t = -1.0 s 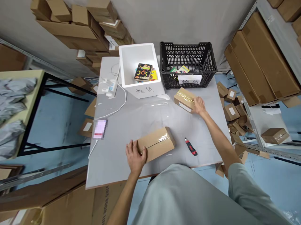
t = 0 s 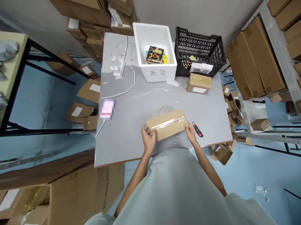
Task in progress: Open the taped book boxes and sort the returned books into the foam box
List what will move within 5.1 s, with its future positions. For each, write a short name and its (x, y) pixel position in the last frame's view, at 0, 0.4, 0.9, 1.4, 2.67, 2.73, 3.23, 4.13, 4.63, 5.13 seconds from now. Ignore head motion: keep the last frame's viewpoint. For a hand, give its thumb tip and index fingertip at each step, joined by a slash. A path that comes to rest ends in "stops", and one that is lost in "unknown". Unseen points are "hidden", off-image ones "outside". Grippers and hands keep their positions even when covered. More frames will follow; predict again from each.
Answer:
long taped cardboard box: (166, 125) (164, 130) stops
red and black utility knife: (198, 130) (198, 130) (196, 129) (195, 126) (152, 134) (152, 135) (171, 133) (198, 130) (189, 133) (185, 128)
left hand: (155, 129)/(146, 124) (148, 137)/(146, 132) (150, 140)/(147, 132) (149, 140)/(146, 132) (151, 137)/(148, 129) (151, 137)/(148, 129) (150, 138)/(148, 129) (151, 136)/(146, 127) (173, 130)/(172, 118) (174, 130)/(171, 120)
right hand: (186, 124)/(184, 120) (185, 135)/(183, 131) (197, 132)/(197, 127) (193, 124)/(193, 123) (151, 136)/(155, 134) (152, 135)/(154, 134) (152, 136)/(153, 135) (192, 131)/(192, 132) (188, 133)/(185, 134) (183, 128)/(180, 128)

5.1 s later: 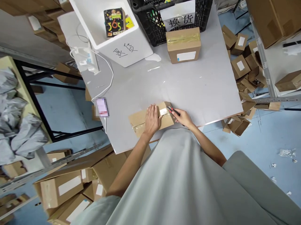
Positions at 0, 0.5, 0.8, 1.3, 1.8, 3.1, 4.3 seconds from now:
long taped cardboard box: (151, 118) (151, 118) (151, 119) (152, 119) (151, 119) (146, 124) (146, 122)
red and black utility knife: (174, 111) (175, 112) (176, 115) (177, 112) (178, 119) (172, 123) (170, 118)
left hand: (162, 115)/(158, 105) (162, 116)/(158, 105) (162, 115)/(159, 106) (163, 115)/(159, 106) (163, 115)/(160, 106) (144, 123)/(135, 115) (155, 119)/(151, 109)
right hand: (172, 112)/(170, 112) (172, 112)/(171, 111) (174, 116)/(173, 116) (175, 112)/(173, 111) (175, 120)/(175, 120) (168, 118)/(169, 119) (168, 118)/(166, 118)

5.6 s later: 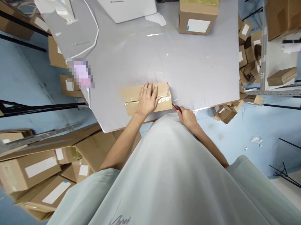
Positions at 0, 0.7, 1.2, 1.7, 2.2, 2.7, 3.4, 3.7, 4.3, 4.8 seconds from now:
long taped cardboard box: (146, 99) (149, 99) (147, 98) (148, 98) (148, 97) (159, 89) (154, 68) (154, 69) (158, 68) (153, 70)
red and black utility knife: (177, 108) (166, 91) (162, 94) (163, 93) (163, 87) (177, 80) (172, 78) (167, 86) (173, 83) (183, 97)
left hand: (162, 97)/(158, 86) (142, 101)/(135, 85) (138, 101)/(135, 84) (138, 99)/(137, 87) (134, 101)/(125, 86) (152, 101)/(142, 88) (140, 83)/(142, 87) (143, 88)/(144, 91) (149, 89)/(150, 91) (144, 91)/(139, 85)
right hand: (179, 111)/(179, 111) (166, 96)/(164, 84) (165, 98)/(163, 83) (164, 97)/(164, 83) (165, 91)/(164, 86) (171, 85)/(176, 77) (168, 81)/(171, 67) (163, 90)/(173, 80) (174, 89)/(181, 79) (179, 100)/(181, 100)

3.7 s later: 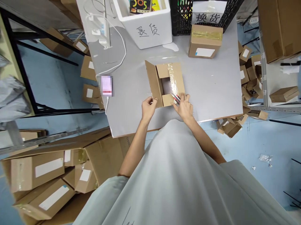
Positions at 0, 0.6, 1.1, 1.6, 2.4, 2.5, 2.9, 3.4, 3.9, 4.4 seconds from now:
long taped cardboard box: (167, 84) (170, 84) (165, 85) (166, 85) (167, 84) (167, 84) (165, 91) stops
red and black utility knife: (176, 99) (181, 96) (189, 109) (185, 113) (181, 111) (181, 111) (186, 113) (193, 111) (191, 113) (189, 113)
left hand: (156, 99)/(156, 102) (161, 100)/(161, 102) (156, 102)/(152, 97) unknown
right hand: (173, 102)/(182, 93) (182, 101)/(188, 93) (186, 111)/(188, 111) (184, 116)/(183, 110) (181, 115)/(180, 107) (181, 115)/(180, 107) (185, 116)/(185, 108) (190, 111)/(190, 106) (190, 109)/(187, 108) (189, 108)/(185, 108)

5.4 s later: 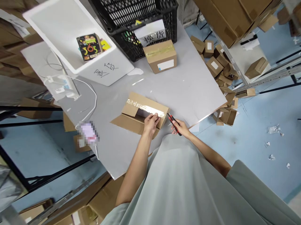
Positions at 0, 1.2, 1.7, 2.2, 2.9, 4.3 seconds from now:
long taped cardboard box: (142, 113) (139, 118) (139, 118) (140, 117) (140, 118) (146, 128)
left hand: (159, 112)/(154, 116) (155, 114)/(151, 117) (156, 114)/(151, 116) (156, 114)/(152, 116) (156, 114)/(152, 117) (154, 117)/(156, 122)
right hand: (171, 120)/(169, 121) (167, 117)/(166, 120) (167, 117)/(166, 120) (167, 117)/(166, 120) (168, 117)/(166, 120) (164, 118)/(167, 118)

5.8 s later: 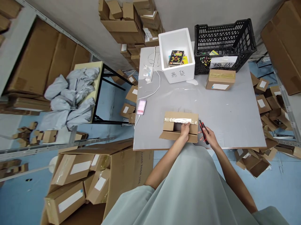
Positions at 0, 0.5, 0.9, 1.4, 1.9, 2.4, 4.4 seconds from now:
red and black utility knife: (204, 132) (204, 132) (204, 133) (203, 132) (200, 129) (200, 129) (202, 126)
right hand: (202, 127)/(200, 126) (203, 127)/(200, 127) (203, 128)/(200, 127) (203, 128)/(199, 128) (200, 126)/(199, 122) (200, 126)/(199, 122) (195, 127)/(200, 123)

